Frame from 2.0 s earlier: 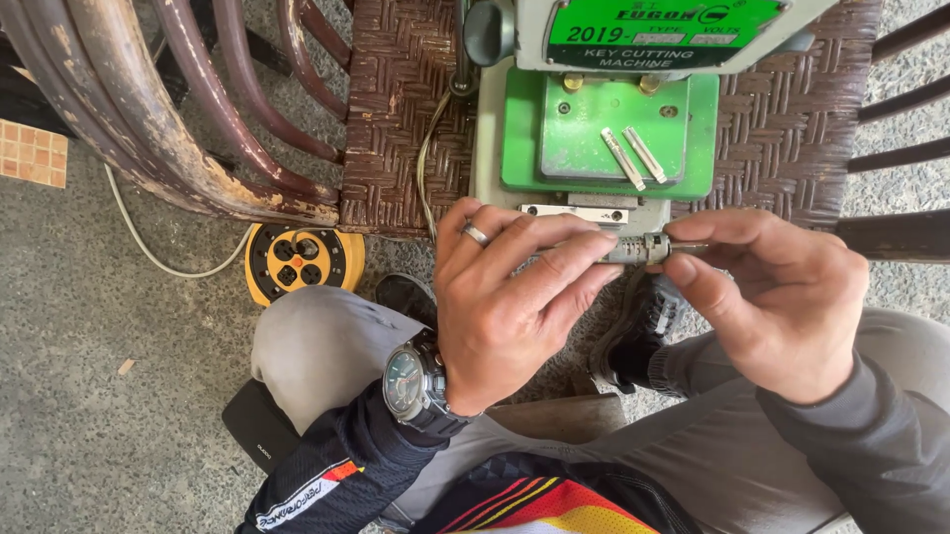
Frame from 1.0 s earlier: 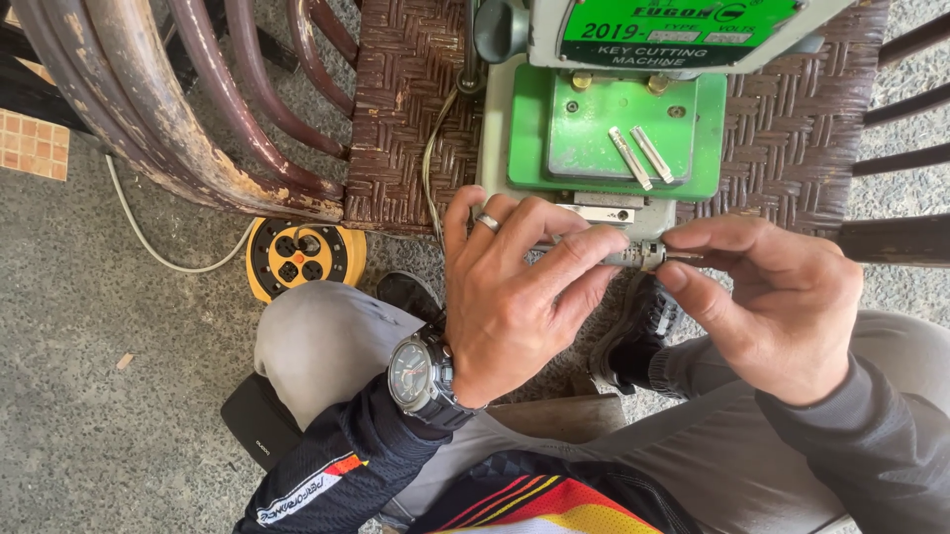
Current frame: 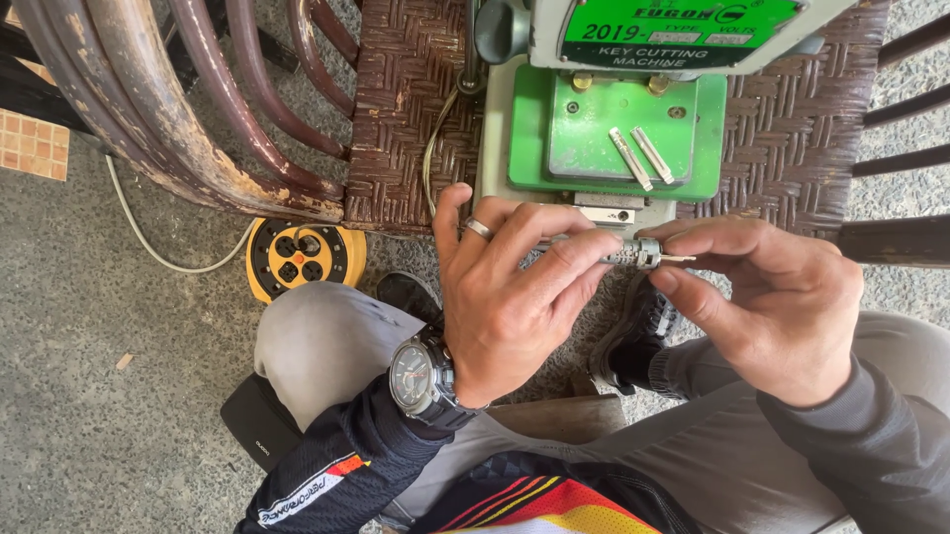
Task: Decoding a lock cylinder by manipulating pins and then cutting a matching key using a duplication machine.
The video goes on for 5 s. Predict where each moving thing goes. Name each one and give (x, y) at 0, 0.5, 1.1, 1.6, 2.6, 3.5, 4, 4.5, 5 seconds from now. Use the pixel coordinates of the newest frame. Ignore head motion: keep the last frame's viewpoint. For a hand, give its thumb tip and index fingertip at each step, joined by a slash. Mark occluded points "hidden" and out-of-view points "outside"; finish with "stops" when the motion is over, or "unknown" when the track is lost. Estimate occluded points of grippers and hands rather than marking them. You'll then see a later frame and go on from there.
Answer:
metal lock cylinder: (626, 254) (626, 253) (611, 272) (511, 233) (563, 222) (563, 227) (550, 214) (546, 223) (589, 248)
brass-tinted key blade: (677, 258) (677, 258) (635, 274) (812, 138) (670, 129) stops
silver key blade: (631, 159) (631, 159) (631, 159) (631, 159) (631, 159) (624, 156) (617, 218) (608, 231) (633, 262)
left hand: (610, 244)/(616, 239) (609, 243)/(613, 239) (622, 285)/(619, 250) (531, 260)/(514, 222) (575, 245)/(562, 207) (579, 245)/(566, 210) (566, 233)/(552, 199) (559, 240)/(546, 205) (598, 269)/(590, 228)
right hand: (658, 273)/(677, 247) (657, 273)/(675, 248) (645, 280)/(643, 264) (871, 146)/(866, 220) (695, 132)/(689, 161) (630, 201)/(639, 175) (613, 218)/(633, 195) (623, 224)/(632, 208) (677, 253)/(668, 244)

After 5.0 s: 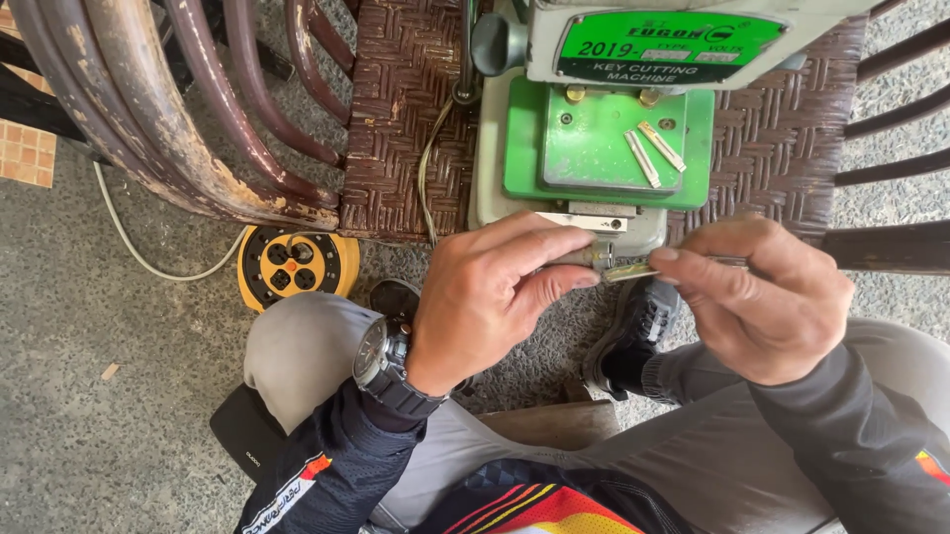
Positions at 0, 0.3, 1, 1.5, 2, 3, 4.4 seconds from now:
metal lock cylinder: (588, 257) (592, 259) (595, 287) (612, 265) (620, 270) (608, 276) (618, 285)
silver key blade: (632, 271) (646, 256) (634, 292) (651, 263) (654, 267) (711, 239) (651, 278)
left hand: (596, 277)/(589, 238) (599, 286)/(595, 245) (609, 311)/(607, 267) (615, 277)/(607, 249) (622, 276)/(615, 247) (605, 282)/(631, 258) (616, 295)/(636, 258)
right hand: (672, 261)/(664, 252) (704, 235)/(680, 244) (648, 306)/(634, 282) (675, 264)/(657, 291) (672, 256)/(670, 301) (734, 225)/(738, 286) (663, 263)/(656, 316)

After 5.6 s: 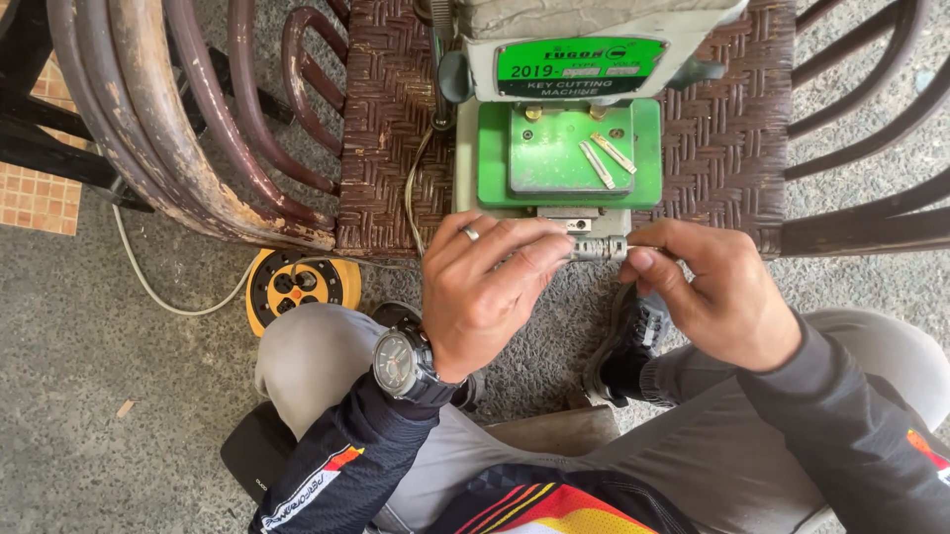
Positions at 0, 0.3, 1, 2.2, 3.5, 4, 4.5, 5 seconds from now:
metal lock cylinder: (591, 248) (797, 139) hidden hidden hidden hidden (666, 181) (666, 181)
brass-tinted key blade: (613, 153) (613, 153) (613, 153) (592, 199) (597, 138) (595, 178) (590, 166) (590, 167)
silver key blade: (641, 248) (750, 80) hidden hidden hidden hidden hidden hidden
black clamp knob: (701, 73) (701, 73) (701, 73) (701, 73) (701, 73) (701, 73) (678, 127) (670, 134)
left hand: (564, 242)/(564, 245) (470, 143)/(447, 103) outside outside (511, 145)/(510, 185) (573, 191)/(590, 134) (608, 185)/(589, 140) (606, 190)/(589, 151)
right hand: (646, 255)/(635, 250) (840, 160)/(796, 185) (668, 136)/(677, 167) (637, 224)/(602, 184) (588, 167)/(587, 159) (650, 171)/(660, 139) (692, 150)/(662, 116) (680, 141)/(664, 139)

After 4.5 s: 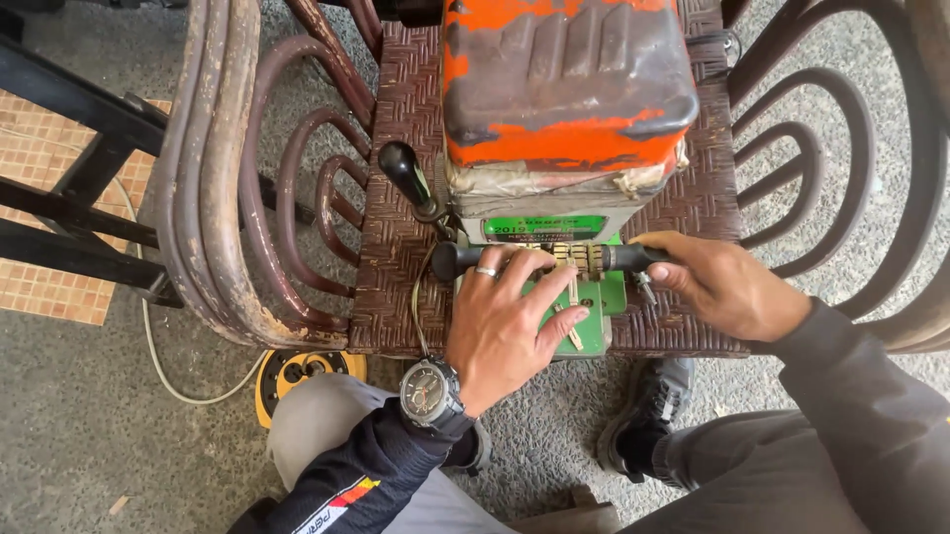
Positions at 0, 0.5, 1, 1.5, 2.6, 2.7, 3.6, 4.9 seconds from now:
brass-tinted key blade: (573, 285) (573, 287) (574, 285) (572, 286) (572, 289) (570, 290) (573, 293) (594, 267)
black clamp knob: (641, 258) (640, 256) (643, 259) (637, 260) (642, 259) (640, 260) (642, 266) (695, 204)
left hand: (585, 309)/(568, 269) (584, 311)/(571, 275) (582, 313)/(570, 276) (583, 315)/(569, 276) (579, 317)/(571, 285) (579, 318)/(571, 287) (572, 317)/(566, 276) (596, 303)/(591, 256)
right hand: (657, 272)/(633, 239) (651, 259)/(639, 254) (653, 222)/(648, 278) (688, 228)/(629, 259) (648, 256)/(640, 287) (638, 267)/(643, 299) (645, 248)/(651, 268) (702, 225)/(701, 204)

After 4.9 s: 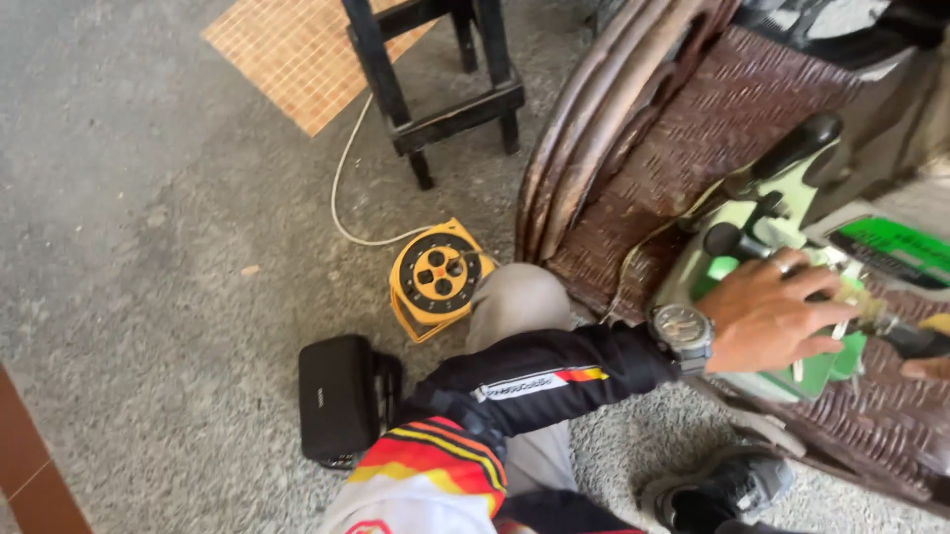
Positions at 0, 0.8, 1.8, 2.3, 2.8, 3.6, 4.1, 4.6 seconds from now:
brass-tinted key blade: (843, 322) (811, 318) stops
orange and green key cutting machine: (876, 252) (876, 252) (876, 252) (876, 252) (876, 252) (876, 252) (876, 252) (916, 264)
black lever handle: (802, 142) (802, 142) (802, 142) (802, 142) (802, 142) (781, 126) (783, 136) (783, 136)
left hand: (828, 352)/(846, 312) outside outside outside outside (819, 145)/(817, 115) (897, 151)/(870, 83) (923, 191)/(865, 167)
right hand: (899, 366)/(908, 347) (944, 147)/outside (849, 210)/(833, 186) (826, 180)/(819, 193) outside (882, 355)/(899, 318) outside unknown

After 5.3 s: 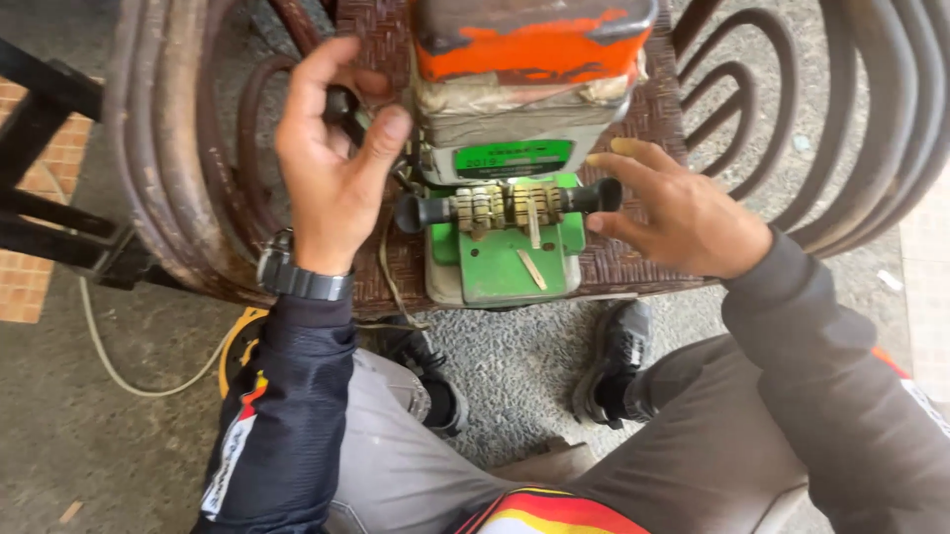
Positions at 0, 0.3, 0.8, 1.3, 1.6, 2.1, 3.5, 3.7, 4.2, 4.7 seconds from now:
left hand: (402, 111)/(362, 46) (367, 108)/(326, 58) (348, 117)/(371, 96) (525, 258)/(528, 231) (554, 245)/(541, 209) (559, 247)/(543, 209) (652, 248)/(642, 183) (542, 253)/(529, 215) (548, 254)/(538, 212) (548, 251)/(537, 214)
right hand: (600, 223)/(594, 162) (606, 215)/(601, 158) (617, 169)/(605, 230) (611, 164)/(598, 223) (610, 167)/(604, 230) (626, 163)/(602, 218) (615, 176)/(609, 210) (607, 196)/(604, 178) (606, 168)/(624, 225) (594, 217)/(596, 186)

